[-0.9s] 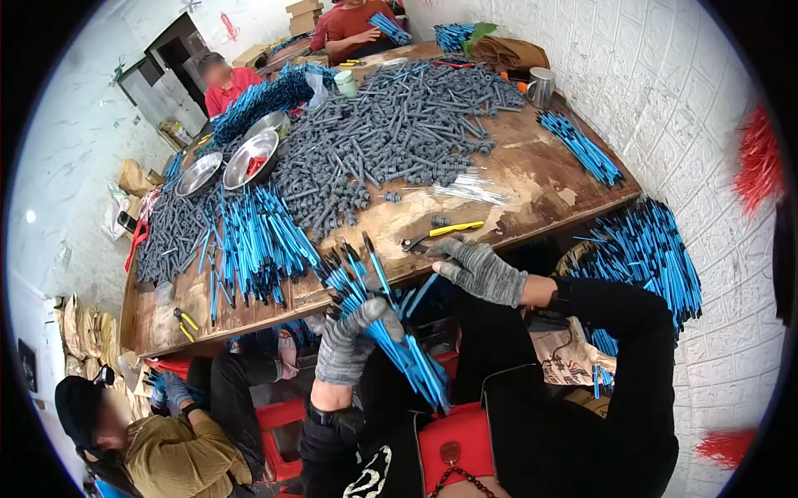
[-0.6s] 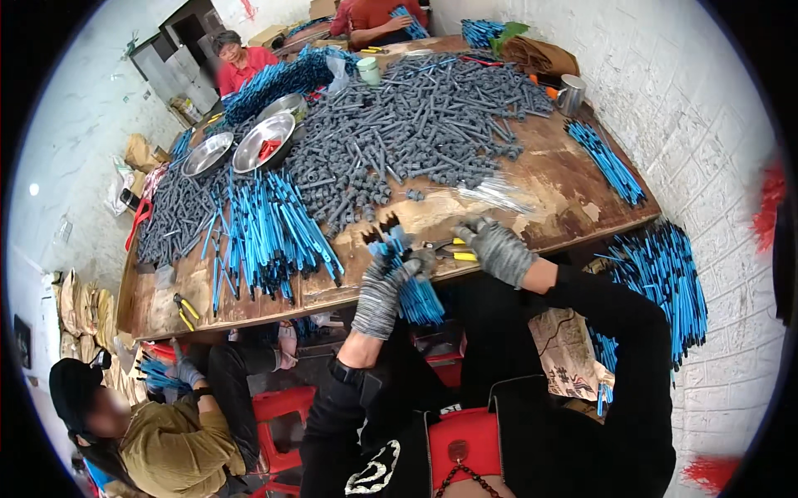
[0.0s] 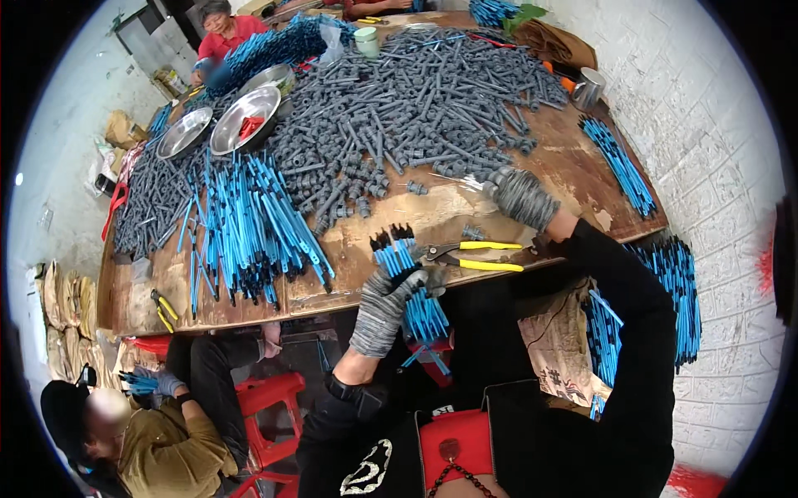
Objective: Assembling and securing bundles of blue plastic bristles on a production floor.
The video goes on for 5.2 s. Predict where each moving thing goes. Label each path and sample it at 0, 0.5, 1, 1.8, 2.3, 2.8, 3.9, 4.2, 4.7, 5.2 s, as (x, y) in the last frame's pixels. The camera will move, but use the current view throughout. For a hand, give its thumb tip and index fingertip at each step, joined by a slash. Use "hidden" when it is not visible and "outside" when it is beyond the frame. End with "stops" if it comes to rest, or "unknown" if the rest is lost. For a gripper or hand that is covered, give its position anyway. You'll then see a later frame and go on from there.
large bundle of blue black-tipped sticks: (409, 284) (408, 284) (409, 286) (415, 290) (414, 289) (411, 291) (342, 332) (384, 319) (394, 327) (401, 338)
small bunch of blue sticks: hidden hidden hidden hidden (573, 161) (556, 160) (432, 285) (439, 353) (433, 334) (428, 351)
left hand: (422, 281)/(424, 255) (417, 274)/(424, 255) (418, 278)/(423, 263) (408, 278)/(405, 251) (417, 275)/(417, 253) (407, 277)/(407, 255) (327, 303)/(321, 286) (386, 307)/(389, 292) (388, 324)/(387, 302) (400, 344)/(396, 315)
right hand: (501, 199)/(489, 186) (474, 235)/(464, 226) (495, 217)/(486, 208) (614, 160)/(614, 151) (594, 151)/(594, 147) (552, 143)/(557, 137) (445, 281)/(427, 278) (436, 341)/(419, 346) (438, 346)/(427, 346) (445, 357)/(429, 357)

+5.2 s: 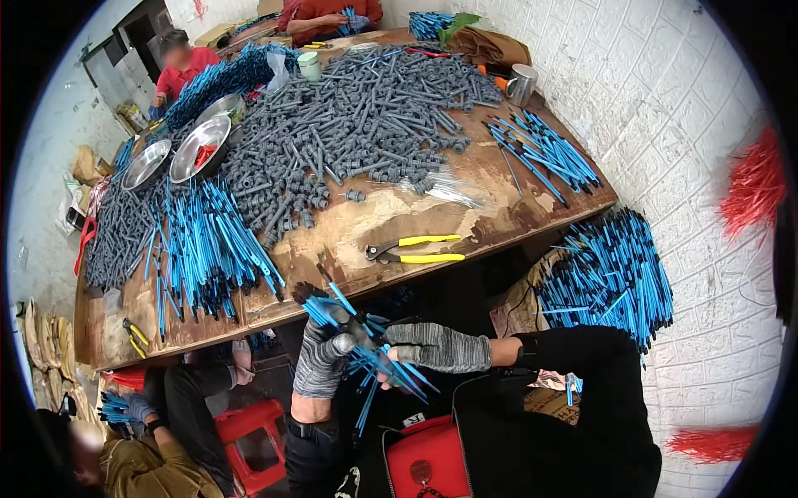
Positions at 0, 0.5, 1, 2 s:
large bundle of blue black-tipped sticks: (347, 334) (361, 302) (360, 305) (381, 359)
yellow-handled cutting pliers: (409, 250) (409, 250) (402, 245) (421, 216)
left hand: (346, 339)/(340, 313) (365, 300)/(363, 281) (372, 302)/(370, 283) (393, 352)/(399, 337)
right hand: (393, 348)/(378, 351) (435, 231)/(424, 219) (398, 271)/(390, 263) (414, 333)/(388, 318)

